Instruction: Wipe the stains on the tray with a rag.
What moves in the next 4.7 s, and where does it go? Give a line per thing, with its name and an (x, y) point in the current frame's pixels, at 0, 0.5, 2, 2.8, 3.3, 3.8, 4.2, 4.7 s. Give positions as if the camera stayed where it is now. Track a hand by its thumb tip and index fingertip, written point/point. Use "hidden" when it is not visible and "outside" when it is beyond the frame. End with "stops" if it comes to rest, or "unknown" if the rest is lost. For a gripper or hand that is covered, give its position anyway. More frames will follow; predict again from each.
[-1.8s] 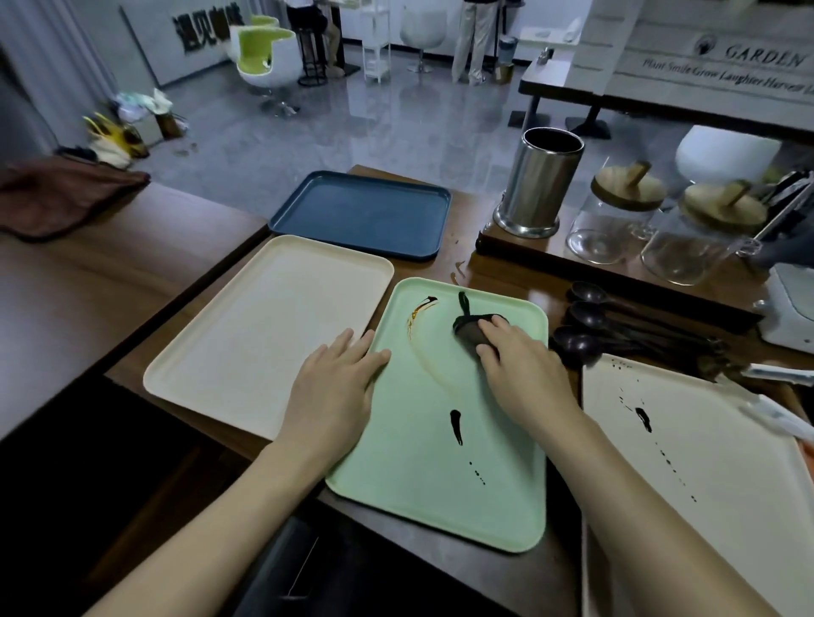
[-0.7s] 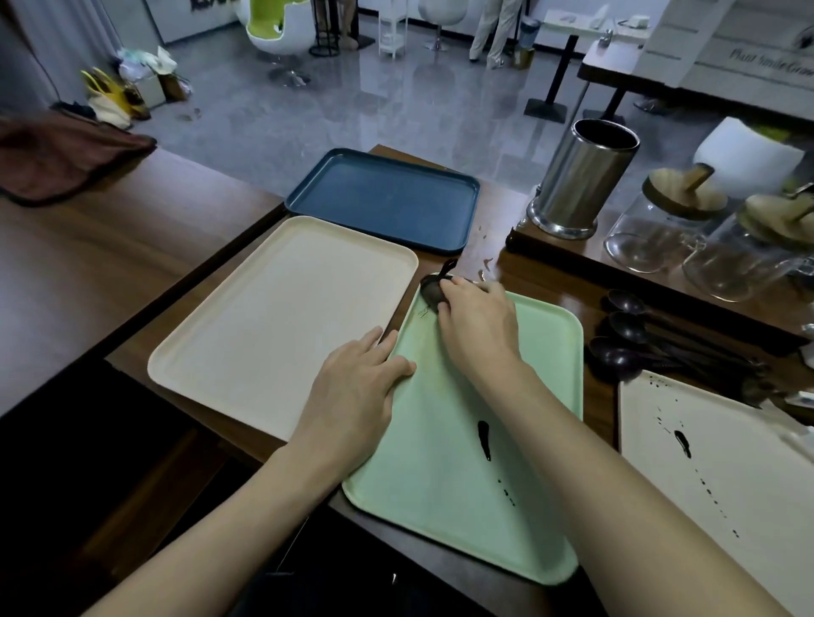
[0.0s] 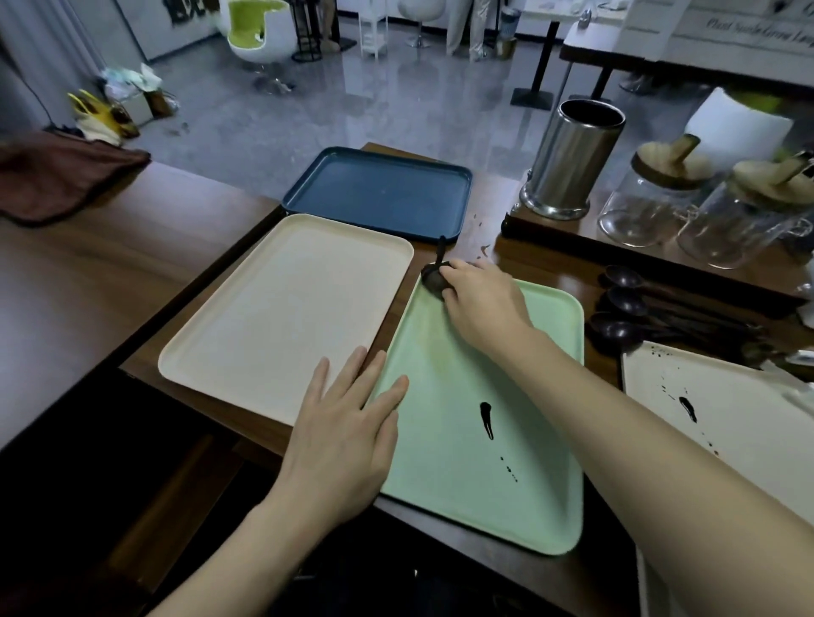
dark gray rag with hanging loop: (438, 279) (416, 322) (451, 424) (451, 442) (419, 435) (430, 283) (405, 372) (491, 415)
left hand: (387, 411)/(400, 379) (382, 415)/(398, 385) (379, 415)/(397, 384) (364, 414)/(387, 375) (358, 411)/(360, 347) (371, 406)/(374, 358) (361, 416)/(373, 368) (351, 412)/(368, 356)
right hand: (455, 287)/(450, 284) (425, 340)/(418, 319) (468, 454)/(449, 399) (479, 458)/(454, 405) (439, 461)/(426, 410) (443, 294)/(439, 284) (419, 393)/(407, 356) (508, 440)/(500, 396)

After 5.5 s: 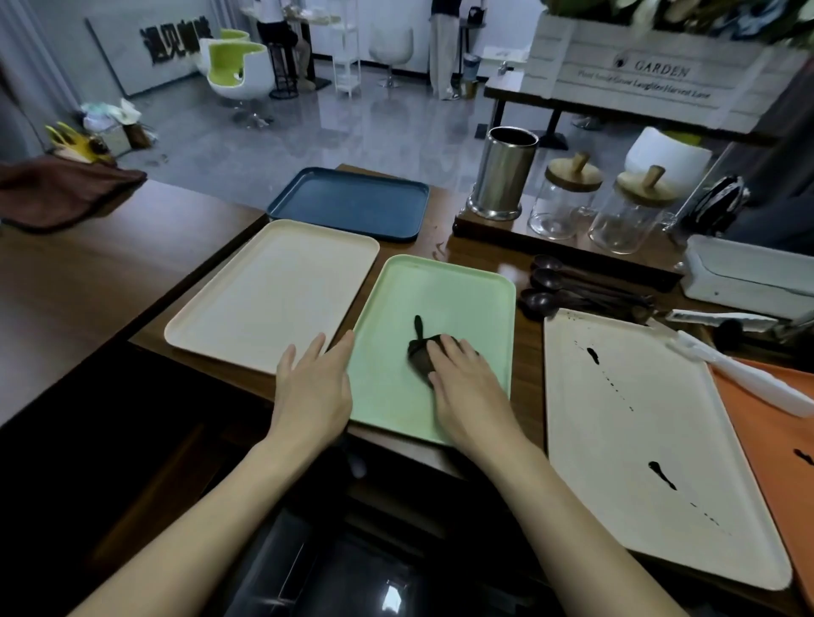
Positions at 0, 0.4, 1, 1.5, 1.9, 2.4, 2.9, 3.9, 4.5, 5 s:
dark gray rag with hanging loop: (425, 356) (426, 362) (421, 354) (419, 350) (390, 360) (405, 270) (386, 330) (380, 349) (397, 381) (446, 391)
left hand: (332, 365)/(345, 323) (389, 368)/(394, 352) (406, 353)/(401, 318) (362, 348)/(392, 342) (348, 355)/(358, 325) (333, 360)/(352, 306) (335, 362)/(356, 302) (331, 361)/(346, 303) (347, 352)/(365, 328) (352, 354)/(365, 337)
right hand: (433, 373)/(430, 341) (453, 391)/(437, 352) (441, 320)/(436, 335) (442, 376)/(441, 372) (390, 384)/(374, 365) (395, 282)/(393, 268) (374, 352)/(355, 329) (380, 369)/(350, 356) (382, 411)/(358, 398) (414, 462)/(428, 420)

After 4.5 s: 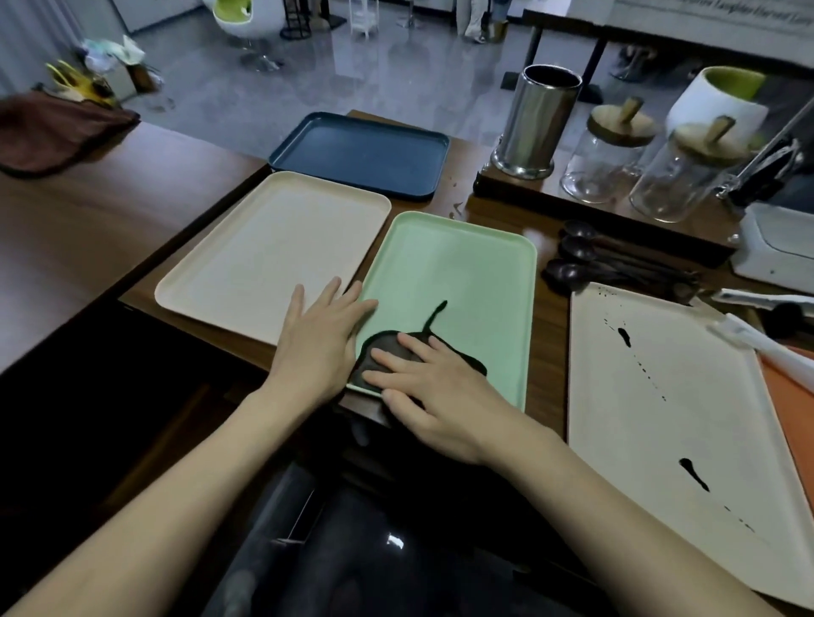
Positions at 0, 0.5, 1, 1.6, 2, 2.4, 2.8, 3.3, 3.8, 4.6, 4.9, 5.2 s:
dark gray rag with hanging loop: (404, 357) (458, 370) (498, 380) (479, 298) (465, 287) (474, 278) (433, 219) (478, 229) (482, 263) (473, 273) (481, 280) (486, 281)
left hand: (352, 321)/(373, 295) (357, 323)/(372, 305) (340, 335)/(371, 306) (336, 347)/(369, 315) (367, 328)/(368, 317) (410, 297)/(397, 261) (401, 307)/(397, 268) (399, 310)/(389, 283) (399, 309)/(388, 277) (403, 298)/(398, 266) (457, 292)/(471, 261) (444, 288)/(458, 274)
right hand: (387, 390)/(361, 373) (420, 447)/(437, 400) (440, 445)/(464, 408) (403, 338)/(450, 295) (419, 317)/(431, 287) (435, 300)/(445, 272) (393, 227)/(401, 216) (437, 243)/(446, 228) (457, 286)/(458, 260) (476, 292)/(477, 253) (485, 307)/(487, 267) (503, 311)/(491, 286)

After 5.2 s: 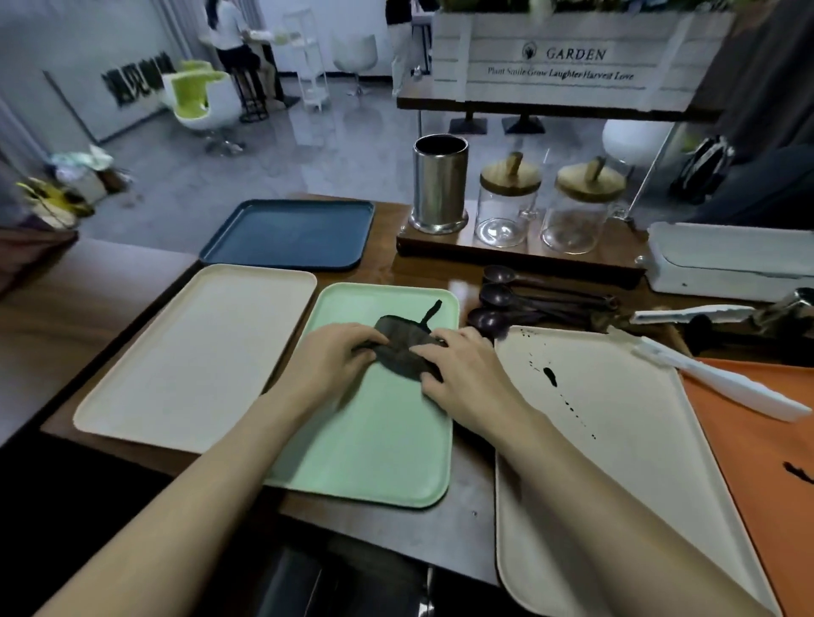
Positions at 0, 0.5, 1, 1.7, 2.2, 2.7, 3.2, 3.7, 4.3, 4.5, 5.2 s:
dark gray rag with hanging loop: (407, 345) (568, 392) (572, 424) (529, 349) (529, 344) (571, 350) (587, 389) (613, 448) (619, 517) (637, 521) (611, 549)
left hand: (369, 357)/(381, 341) (521, 397)/(538, 384) (515, 449)/(511, 407) (506, 457)/(501, 405) (488, 465)/(493, 410) (494, 457)/(494, 410) (516, 450)/(501, 405) (497, 440)/(502, 391) (498, 467)/(511, 402) (496, 466)/(516, 408) (492, 470)/(505, 410)
right hand: (424, 373)/(413, 349) (605, 440)/(587, 405) (600, 463)/(562, 421) (526, 370)/(516, 341) (521, 368)/(510, 338) (586, 371)/(561, 344) (607, 420)/(572, 381) (650, 485)/(602, 429) (642, 572)/(606, 495) (666, 581)/(625, 498) outside/(621, 552)

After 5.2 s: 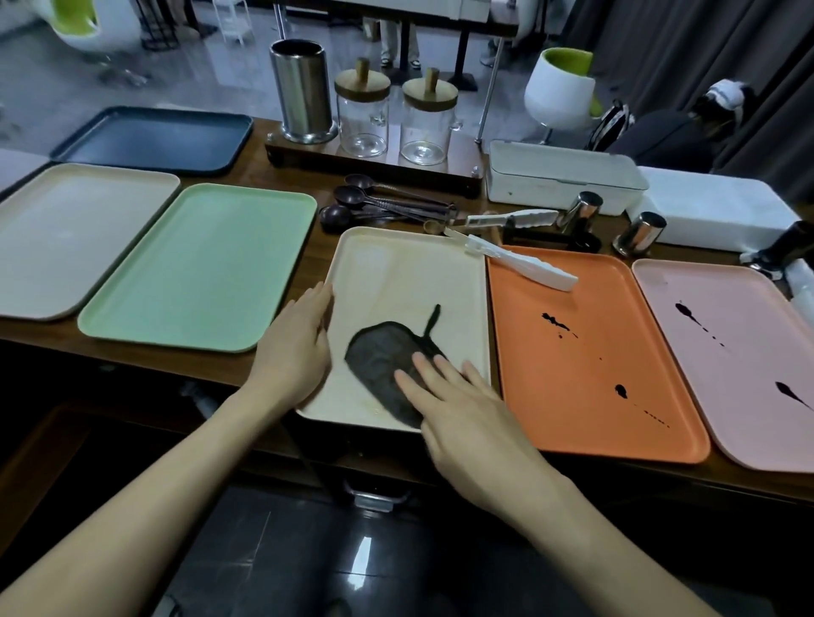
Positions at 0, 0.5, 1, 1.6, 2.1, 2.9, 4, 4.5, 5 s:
dark gray rag with hanging loop: (390, 364) (363, 355) (363, 278) (387, 247) (381, 240) (361, 292) (384, 343) (393, 319) (384, 282)
left hand: (315, 322)/(331, 277) (312, 318)/(328, 285) (312, 317)/(322, 277) (311, 318)/(323, 276) (311, 324)/(325, 284) (315, 322)/(332, 281) (328, 317)/(346, 286) (386, 310)/(348, 324) (366, 284)/(367, 278)
right hand: (431, 417)/(403, 369) (378, 406)/(350, 355) (377, 307)/(368, 272) (408, 270)/(395, 245) (399, 261)/(393, 244) (382, 318)/(367, 291) (454, 370)/(413, 349) (409, 315)/(416, 328) (409, 289)/(395, 292)

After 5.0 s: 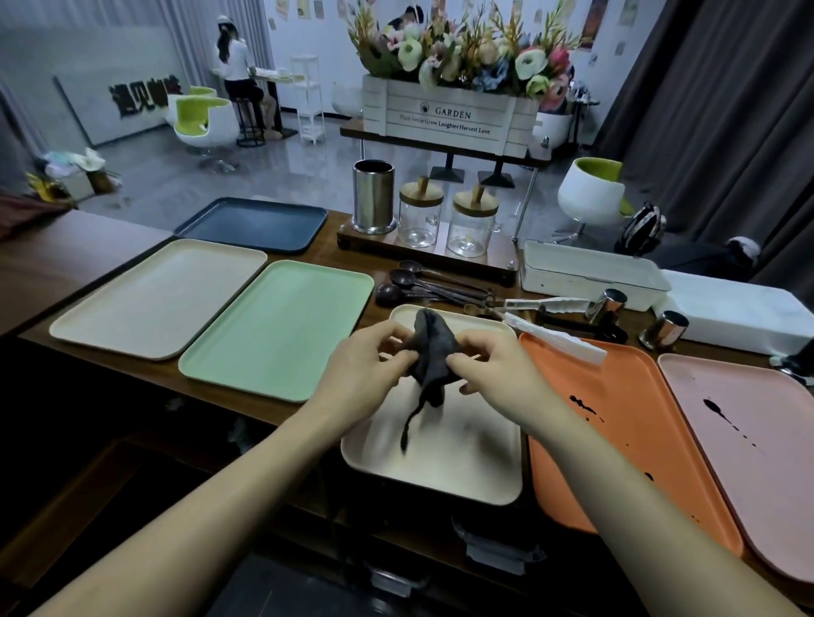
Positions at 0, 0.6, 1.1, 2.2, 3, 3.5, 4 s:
dark gray rag with hanging loop: (432, 354) (442, 398) (435, 361) (432, 336) (482, 375) (429, 382) (431, 420)
left hand: (418, 354)/(419, 349) (375, 389)/(401, 392) (366, 387)/(374, 354) (367, 391)/(383, 373) (363, 394)/(383, 371) (362, 387)/(377, 352) (359, 386)/(374, 357)
right hand: (453, 361)/(441, 364) (472, 424)/(474, 425) (397, 371)/(392, 343) (398, 331)/(399, 309) (450, 368)/(468, 343) (395, 388)/(393, 356) (395, 441)/(385, 396)

